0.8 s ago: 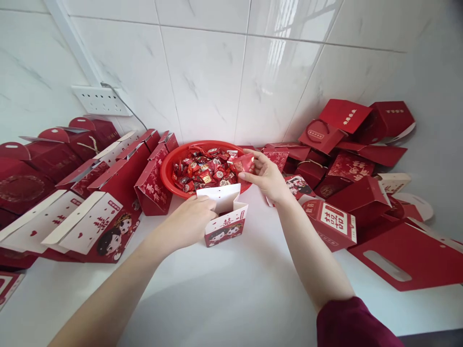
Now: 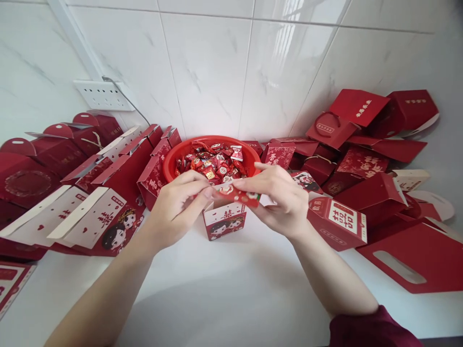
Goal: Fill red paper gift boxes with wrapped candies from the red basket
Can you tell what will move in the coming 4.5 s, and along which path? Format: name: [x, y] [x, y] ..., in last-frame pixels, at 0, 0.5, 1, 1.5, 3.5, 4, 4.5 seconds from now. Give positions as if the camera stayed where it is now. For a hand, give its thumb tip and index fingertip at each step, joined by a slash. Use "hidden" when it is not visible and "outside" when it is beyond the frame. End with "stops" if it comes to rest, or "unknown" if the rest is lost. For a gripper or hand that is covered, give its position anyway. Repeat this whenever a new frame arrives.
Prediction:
red and white gift box with cartoon couple: [224, 218] [233, 236] [234, 236] [229, 232] [223, 229] [221, 235] hidden
red wrapped candy packet: [237, 196] [268, 200] [240, 223] [237, 213] hidden hidden hidden
left hand: [211, 189]/[214, 203] [227, 251]/[226, 236] [228, 252]/[237, 220] [225, 242]/[223, 226] [221, 218]/[212, 223] [220, 215]/[206, 232] unknown
right hand: [244, 195]/[235, 189] [269, 213]/[280, 192] [245, 225]/[252, 223] [250, 210]/[261, 223] [228, 213]/[236, 221] [226, 216]/[236, 223] [250, 210]/[242, 212]

